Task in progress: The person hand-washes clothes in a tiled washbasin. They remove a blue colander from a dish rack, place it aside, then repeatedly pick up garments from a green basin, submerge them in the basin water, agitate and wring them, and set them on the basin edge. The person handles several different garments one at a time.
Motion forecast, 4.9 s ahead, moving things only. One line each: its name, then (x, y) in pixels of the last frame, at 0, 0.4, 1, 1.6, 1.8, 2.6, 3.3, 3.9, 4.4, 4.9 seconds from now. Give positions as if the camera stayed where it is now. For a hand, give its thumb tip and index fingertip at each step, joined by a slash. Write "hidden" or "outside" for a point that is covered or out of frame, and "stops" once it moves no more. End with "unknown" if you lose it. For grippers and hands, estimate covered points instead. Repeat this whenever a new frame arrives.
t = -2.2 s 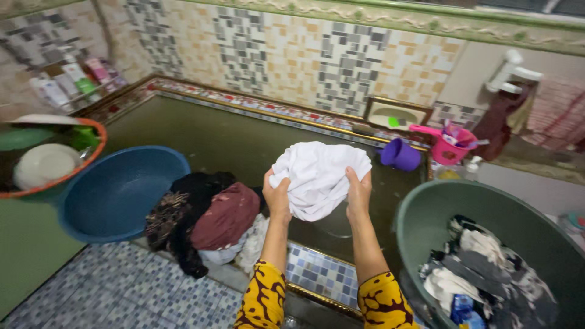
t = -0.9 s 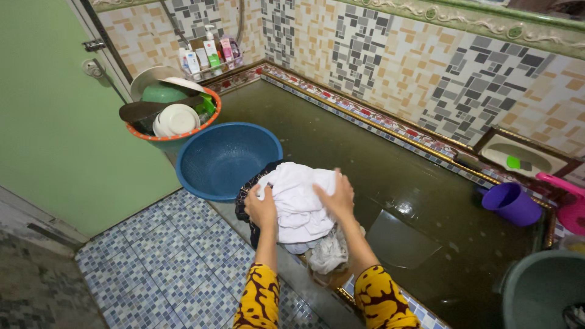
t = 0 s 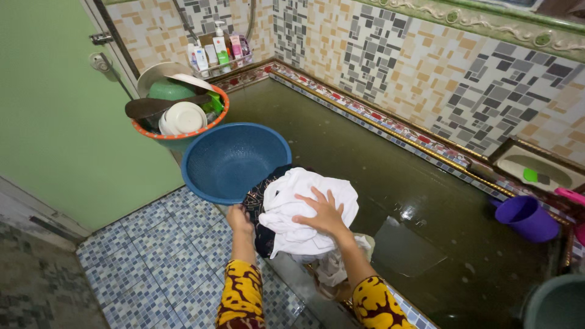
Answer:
blue plastic colander: (236, 163) (236, 164) (232, 145) (250, 115) (270, 123) (405, 135) outside outside outside hidden
left hand: (238, 197)/(237, 197) (236, 195)/(237, 202) (231, 185)/(231, 193) (245, 165)/(246, 173) (260, 167)/(259, 176) (355, 172)/(350, 180) (544, 247)/(530, 249) outside outside outside
right hand: (293, 223)/(296, 198) (294, 225)/(296, 200) (293, 227)/(296, 205) (292, 224)/(297, 202) (301, 211)/(305, 199) (445, 208)/(424, 206) outside outside outside outside

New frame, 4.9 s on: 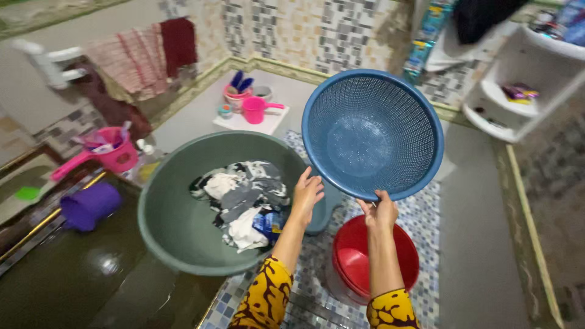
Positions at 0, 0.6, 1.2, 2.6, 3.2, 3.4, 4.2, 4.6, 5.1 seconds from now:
blue plastic colander: (372, 135) (399, 195) (381, 234) (381, 250) (382, 232) stops
left hand: (318, 178)/(310, 169) (357, 214)/(343, 205) (351, 253)/(342, 243) (339, 274)/(333, 263) (345, 252)/(343, 244) (350, 233)/(350, 225) (251, 194)/(242, 185) (245, 206)/(237, 186) (242, 179)/(228, 176)
right hand: (379, 192)/(377, 191) (417, 243)/(415, 241) (405, 274)/(401, 273) (400, 296)/(398, 295) (428, 291)/(440, 294) (397, 246)/(402, 240) (273, 188)/(272, 181) (268, 177)/(267, 172) (261, 183)/(259, 171)

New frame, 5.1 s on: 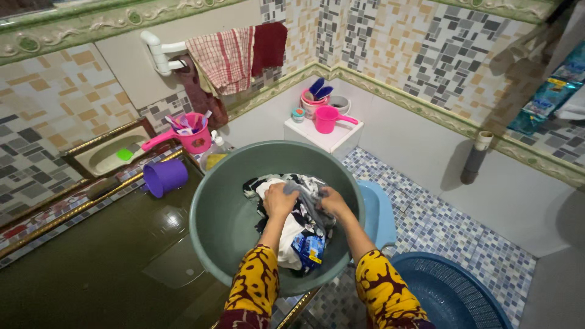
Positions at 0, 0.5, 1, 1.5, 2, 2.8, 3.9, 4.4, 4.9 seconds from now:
grey, black and white patterned garment: (306, 198) (308, 181) (318, 171) (305, 177) (311, 177) (309, 191) stops
cream garment: (290, 239) (290, 239) (290, 239) (290, 239) (290, 227) (283, 219) (249, 198) (186, 223) (96, 293)
left hand: (297, 194)/(285, 186) (295, 172)/(292, 165) (308, 193)/(296, 178) (297, 174)/(294, 166) (298, 211)/(270, 176) (272, 173)/(266, 168) (230, 185)/(234, 175) (171, 223)/(181, 205) (37, 305)/(74, 266)
right hand: (316, 202)/(317, 188) (326, 184)/(321, 171) (338, 160)/(330, 152) (297, 190)/(305, 168) (324, 167)/(325, 163) (291, 199)/(291, 195) (279, 174)/(276, 173) (222, 197)/(220, 193) (149, 236)/(146, 233)

